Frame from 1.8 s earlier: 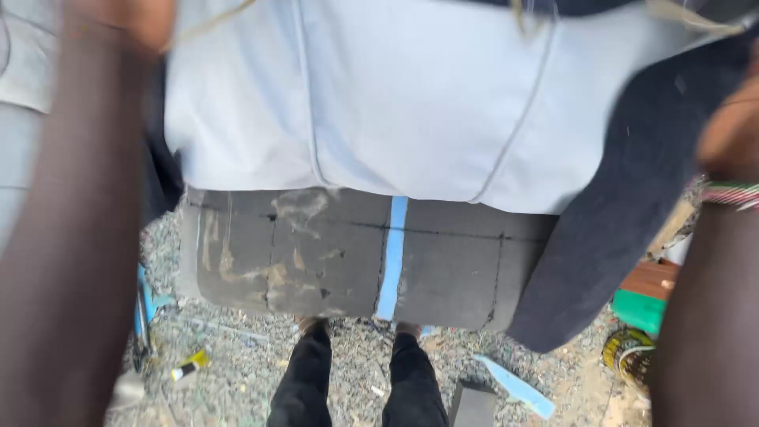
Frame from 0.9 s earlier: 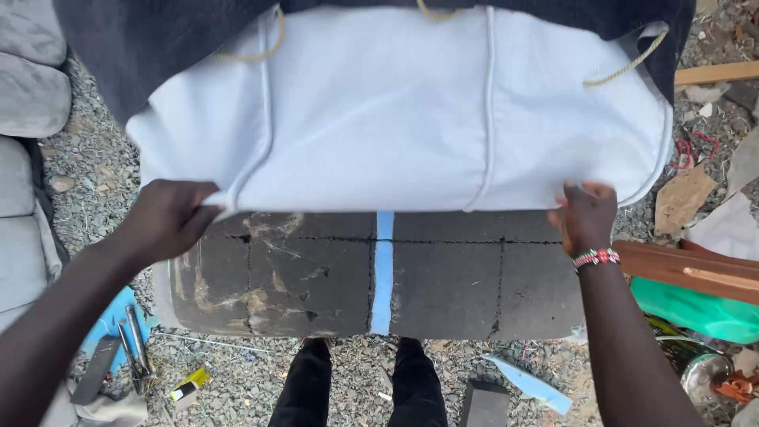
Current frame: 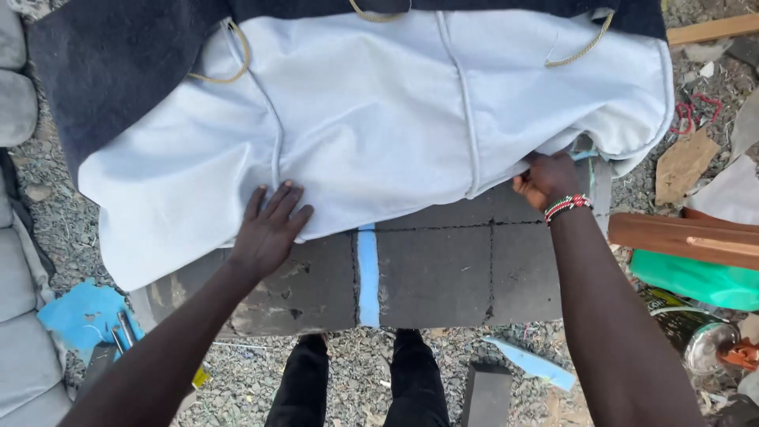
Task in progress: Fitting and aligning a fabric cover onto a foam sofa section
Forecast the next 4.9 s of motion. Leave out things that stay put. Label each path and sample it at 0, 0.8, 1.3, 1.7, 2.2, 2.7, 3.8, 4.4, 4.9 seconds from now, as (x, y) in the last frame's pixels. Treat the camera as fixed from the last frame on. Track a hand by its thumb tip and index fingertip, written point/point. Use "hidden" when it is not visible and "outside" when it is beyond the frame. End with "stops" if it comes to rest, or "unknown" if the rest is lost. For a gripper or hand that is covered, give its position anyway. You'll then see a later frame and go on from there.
light grey and navy fabric cover: (368, 107) (355, 122) (340, 113) (330, 102) (327, 114) (344, 120) (449, 89) (435, 97) (437, 78)
left hand: (291, 226)/(304, 210) (484, 228)/(482, 219) (485, 220)/(483, 205) (484, 219)/(476, 204) stops
right hand: (526, 150)/(540, 142) (514, 205)/(525, 209) (608, 148)/(622, 151) unknown

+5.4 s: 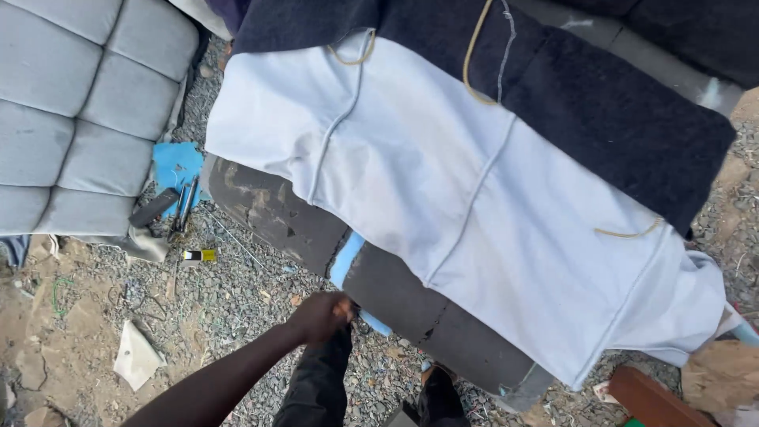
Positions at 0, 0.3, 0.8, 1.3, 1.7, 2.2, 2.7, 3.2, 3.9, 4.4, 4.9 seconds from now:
light grey and navy fabric cover: (468, 178) (467, 176) (448, 149) (448, 64) (440, 135) (432, 133) (443, 132) (438, 126) (389, 110) (400, 99) (394, 103)
left hand: (349, 311)/(347, 310) (305, 182)/(313, 191) (212, 67)/(224, 65) (135, 2)/outside (218, 122)/(219, 125) (272, 116)/(271, 129) (290, 144)/(287, 146) (310, 158)/(298, 161) (222, 99)/(221, 94) (233, 104)/(230, 94) (256, 117)/(263, 129)
right hand: (655, 381)/(656, 377) (522, 327)/(511, 357) (719, 322)/(706, 309) (692, 308)/(732, 266) (588, 332)/(607, 326) (493, 286)/(484, 297) (529, 253)/(539, 254) (336, 238)/(338, 246) (284, 159)/(307, 148) (278, 153)/(305, 144) (278, 154)/(304, 146)

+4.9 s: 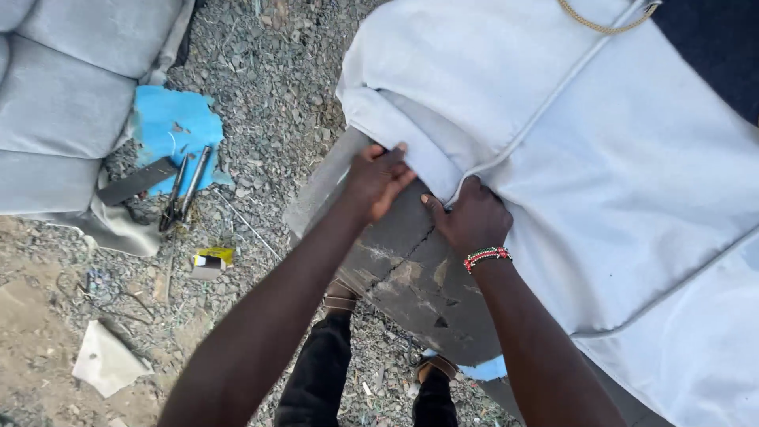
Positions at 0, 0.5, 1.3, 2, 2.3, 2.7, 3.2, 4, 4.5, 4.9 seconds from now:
light grey and navy fabric cover: (640, 184) (645, 191) (653, 176) (623, 178) (643, 165) (653, 158) (624, 151) (610, 149) (653, 220) (671, 245)
left hand: (411, 145)/(391, 148) (444, 196)/(431, 185) (402, 135)/(383, 134) (402, 166)/(393, 167) (400, 135)/(391, 135) (373, 137)/(362, 135) (360, 96)/(357, 96) (361, 119)/(344, 133) (366, 214)/(364, 198) (476, 254)/(481, 241)
right hand: (427, 202)/(467, 198) (452, 203)/(469, 208) (447, 196)/(468, 200) (432, 196)/(436, 189) (440, 181)/(447, 178) (434, 187)/(439, 184) (400, 160)/(410, 159) (389, 153)/(402, 156) (419, 277)/(437, 249) (526, 290)/(540, 277)

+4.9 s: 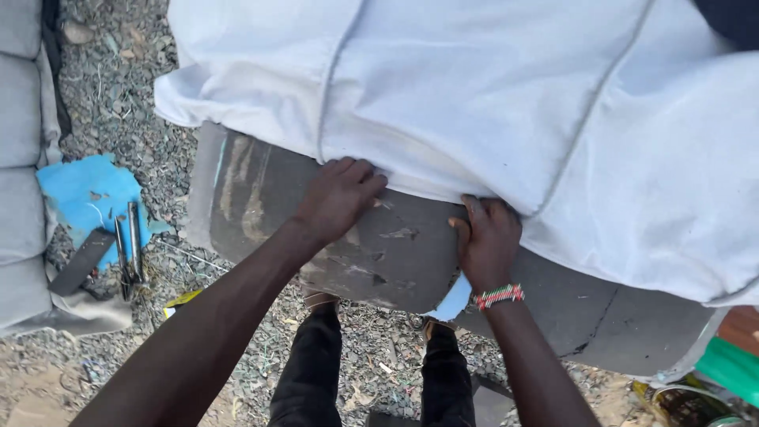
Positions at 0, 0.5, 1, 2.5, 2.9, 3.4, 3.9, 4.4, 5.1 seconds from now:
light grey and navy fabric cover: (546, 107) (564, 122) (565, 125) (542, 105) (510, 101) (509, 105) (535, 66) (546, 100) (551, 107)
left hand: (381, 200)/(380, 185) (494, 215)/(499, 209) (489, 193)/(504, 191) (409, 199)/(413, 194) (341, 209)/(343, 196) (368, 169)/(364, 173) (367, 184)/(365, 183) (411, 198)/(411, 193) (421, 175)/(416, 178)
right hand: (454, 216)/(462, 198) (510, 230)/(521, 228) (514, 221)/(519, 215) (438, 204)/(438, 200) (409, 217)/(414, 201) (382, 177)/(384, 175) (381, 176)/(386, 182) (443, 204)/(441, 202) (452, 187)/(454, 185)

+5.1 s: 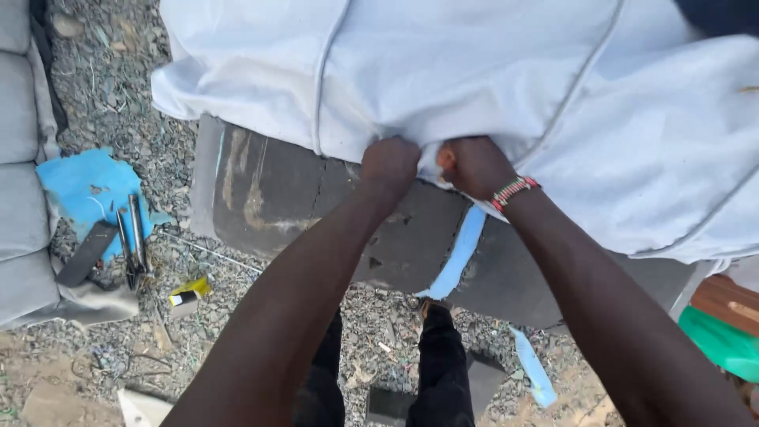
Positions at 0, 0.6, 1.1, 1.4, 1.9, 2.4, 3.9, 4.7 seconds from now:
light grey and navy fabric cover: (534, 89) (538, 77) (540, 72) (528, 86) (523, 67) (512, 60) (511, 111) (550, 124)
left hand: (413, 157)/(409, 160) (400, 158)/(402, 160) (406, 164)/(405, 165) (431, 191)/(408, 176) (402, 178)/(391, 170) (318, 148)/(315, 156) (327, 171)/(316, 155) (579, 224)/(588, 216)
right hand: (442, 168)/(445, 166) (440, 171)/(453, 161) (436, 165)/(449, 158) (439, 174)/(446, 168) (437, 166)/(445, 164) (433, 171)/(443, 167) (438, 187)/(442, 179) (636, 237)/(646, 238)

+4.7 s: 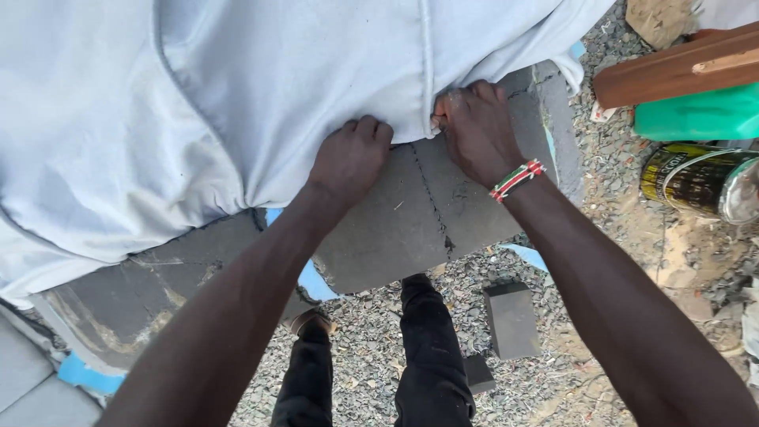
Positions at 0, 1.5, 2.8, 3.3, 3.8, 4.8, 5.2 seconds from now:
light grey and navy fabric cover: (225, 101) (244, 72) outside (295, 9) (278, 24) (324, 38) (316, 24)
left hand: (381, 149)/(377, 136) (411, 142)/(402, 146) (402, 143)/(394, 145) (406, 145)/(396, 154) (406, 141)/(395, 153) (518, 96)/(520, 73) (502, 97)/(502, 95)
right hand: (431, 122)/(441, 115) (599, 56)/(603, 42) outside (630, 62)/(648, 48) (552, 102)/(560, 97) (578, 37)/(565, 54) (553, 59)/(546, 69)

